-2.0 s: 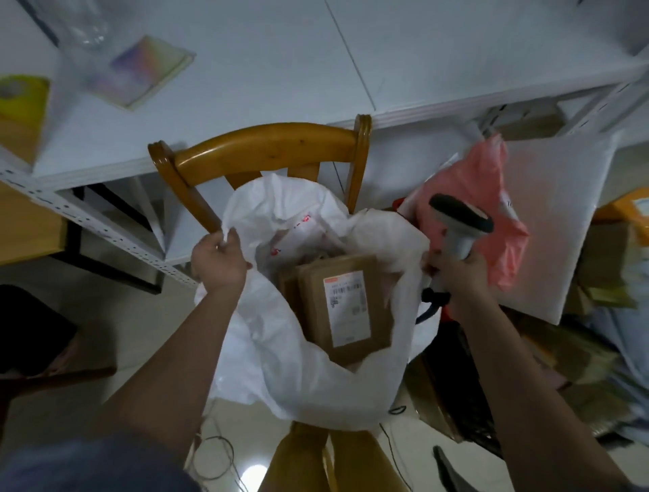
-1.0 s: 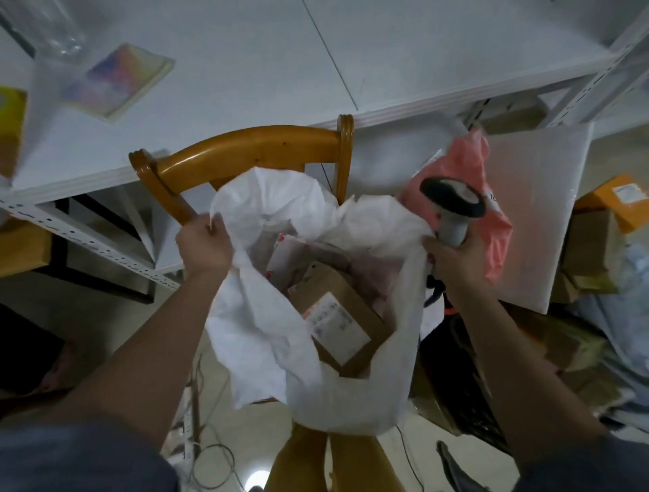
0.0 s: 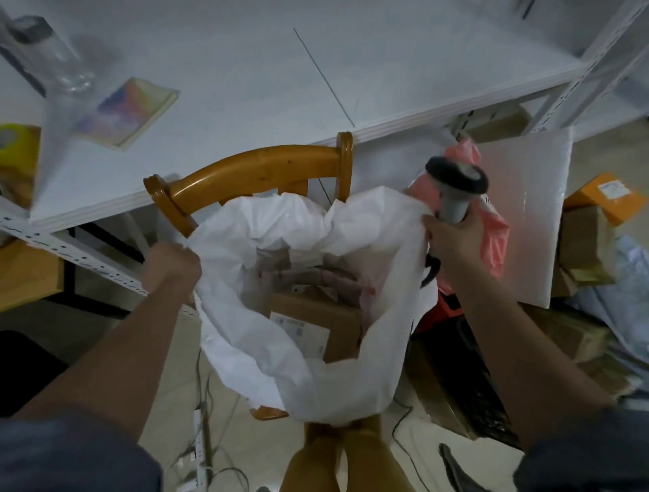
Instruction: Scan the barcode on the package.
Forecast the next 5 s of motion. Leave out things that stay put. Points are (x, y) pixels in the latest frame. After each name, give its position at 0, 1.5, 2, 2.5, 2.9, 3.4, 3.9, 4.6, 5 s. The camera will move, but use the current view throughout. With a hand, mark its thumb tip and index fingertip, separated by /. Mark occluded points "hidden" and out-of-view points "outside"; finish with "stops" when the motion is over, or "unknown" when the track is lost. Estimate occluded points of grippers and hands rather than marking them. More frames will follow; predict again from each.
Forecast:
handheld barcode scanner: (455, 189) (491, 248) outside outside outside outside outside outside outside
large white sack: (309, 304) (305, 328) (315, 297) stops
pink plastic mailer: (467, 213) (467, 213) (481, 214) (485, 218) (544, 257) (594, 268) (567, 255) (588, 197) (604, 203)
left hand: (186, 249)/(184, 262) (323, 262)/(324, 248) (507, 242)/(484, 231) (494, 231)/(499, 233) (535, 201)/(548, 202) outside/(613, 207) (551, 251)/(564, 194) (541, 180)/(510, 133) (573, 229)/(519, 178)
right hand: (425, 218)/(440, 207) (466, 268)/(475, 264) (632, 290)/outside outside (620, 266)/(634, 249) (621, 250)/outside (634, 243)/outside (645, 261)/outside outside

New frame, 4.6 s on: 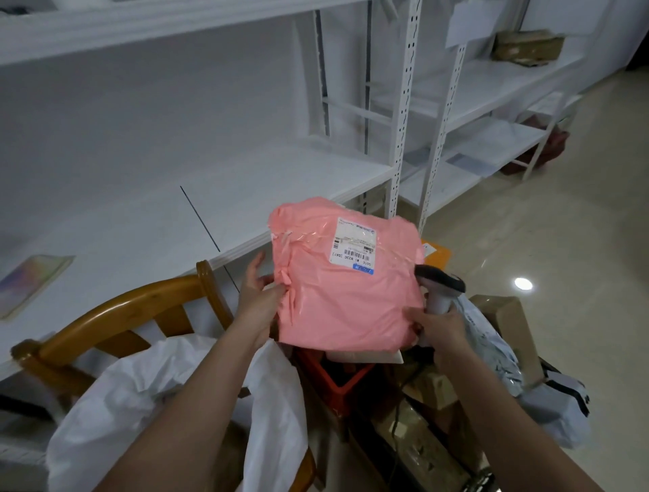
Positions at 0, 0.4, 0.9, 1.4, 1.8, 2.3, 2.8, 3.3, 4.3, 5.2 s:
handheld barcode scanner: (440, 289) (447, 284) (468, 275) (419, 272) (471, 282) (464, 296) (415, 266) (409, 265) (297, 315) (368, 320)
pink plastic mailer: (347, 276) (357, 278) (349, 293) (358, 313) (379, 280) (384, 276) (329, 284) (314, 296) (123, 383) (184, 434)
left hand: (291, 278)/(267, 251) (330, 305)/(294, 275) (313, 287)/(330, 276) (355, 269)/(374, 269) (348, 274)/(286, 241) (361, 302)/(343, 290) (315, 297)/(300, 290) (306, 303)/(293, 299) (91, 420)/(85, 414) (244, 356)/(236, 362)
right hand: (402, 312)/(420, 306) (413, 302)/(439, 286) (427, 294)/(462, 274) (389, 307)/(412, 276) (424, 287)/(444, 293) (412, 290)/(419, 299) (410, 270)/(404, 278) (404, 259)/(396, 269) (284, 313)/(283, 324) (360, 316)/(363, 322)

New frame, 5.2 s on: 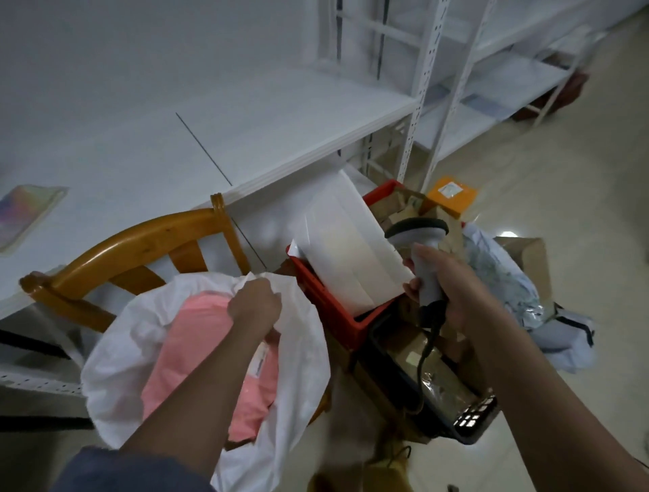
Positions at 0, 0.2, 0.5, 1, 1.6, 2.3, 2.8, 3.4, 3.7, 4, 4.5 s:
handheld barcode scanner: (419, 249) (445, 227) (472, 211) (467, 209) (444, 217) (407, 265) (435, 272) (522, 205) (514, 205) (494, 206) (471, 211)
white bubble mailer: (347, 243) (347, 243) (377, 219) (375, 218) (334, 230) (334, 235) (359, 229) (433, 237) (450, 261) (464, 283) (464, 299)
left hand: (276, 288)/(267, 294) (345, 264)/(343, 256) (404, 252)/(400, 242) (399, 255)/(383, 254) (319, 260)/(313, 249) (279, 281)/(285, 251) (292, 283)/(298, 247) (325, 224)/(279, 175) (388, 242)/(313, 167) (408, 278)/(336, 188) (400, 272)/(336, 204)
right hand: (410, 245)/(413, 252) (437, 227)/(439, 236) (464, 214)/(461, 217) (459, 211)/(458, 211) (438, 219)/(433, 221) (384, 272)/(399, 264) (403, 276)/(415, 273) (480, 236)/(517, 207) (483, 249)/(516, 198) (474, 257)/(495, 190) (465, 268)/(467, 193)

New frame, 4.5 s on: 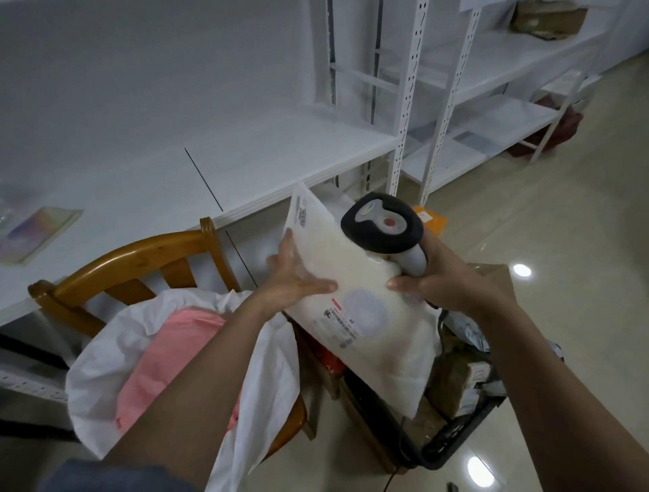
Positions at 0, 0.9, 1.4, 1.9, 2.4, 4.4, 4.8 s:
handheld barcode scanner: (388, 233) (383, 273) (384, 290) (396, 282) (390, 290) (295, 324) (325, 328)
white bubble mailer: (357, 302) (301, 276) (302, 265) (290, 262) (277, 267) (199, 360) (188, 366)
left hand: (336, 285)/(290, 227) (248, 249)/(238, 231) (250, 241)/(235, 226) (238, 247)/(222, 237) (225, 253)/(208, 242) (96, 400)/(83, 402) (169, 390)/(152, 336)
right hand: (382, 281)/(387, 218) (381, 279)/(371, 281) (384, 293)/(371, 300) (394, 282)/(382, 288) (388, 291)/(375, 293) (278, 337)/(282, 330) (310, 340)/(313, 333)

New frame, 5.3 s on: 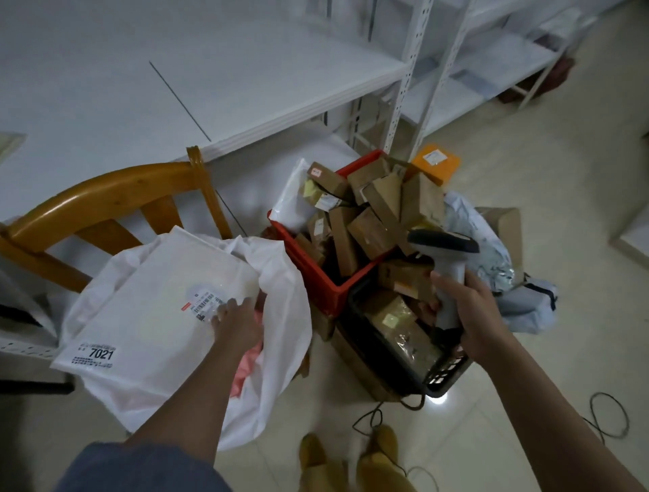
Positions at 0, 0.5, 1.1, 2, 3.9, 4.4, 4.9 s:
handheld barcode scanner: (446, 258) (548, 243) (547, 217) (520, 204) (456, 182) (390, 223) (480, 201)
small taped cardboard box: (423, 203) (423, 203) (422, 208) (451, 216) (318, 242) (278, 270) (239, 298)
left hand: (258, 319)/(249, 297) (415, 256)/(387, 238) (426, 219)/(403, 225) (436, 247)/(438, 218) (331, 251)/(322, 256) unknown
right hand: (428, 275)/(428, 273) (526, 253)/(527, 246) (533, 228)/(531, 223) (489, 200)/(489, 213) (463, 171)/(444, 178) (393, 217)/(381, 226) (486, 191)/(471, 206)

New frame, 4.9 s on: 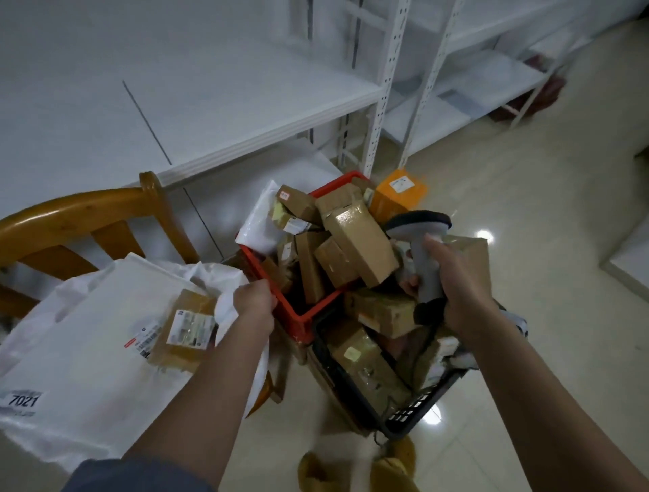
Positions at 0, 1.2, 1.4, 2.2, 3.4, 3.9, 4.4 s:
handheld barcode scanner: (420, 241) (479, 204) (462, 207) (471, 191) (437, 192) (413, 195) (326, 250)
flat cardboard box with pink sticker: (360, 238) (371, 232) (377, 228) (396, 227) (344, 237) (326, 244) (114, 306)
left hand: (266, 286)/(267, 284) (361, 266)/(341, 255) (341, 268)/(338, 242) (359, 247)/(349, 223) (334, 261)/(328, 255) (316, 267)/(309, 263) (116, 328)/(101, 345)
right hand: (423, 233)/(414, 246) (469, 202)/(461, 208) (450, 194)/(449, 211) (441, 215)/(457, 200) (434, 191)/(424, 204) (411, 196)/(400, 208) (317, 260)/(317, 265)

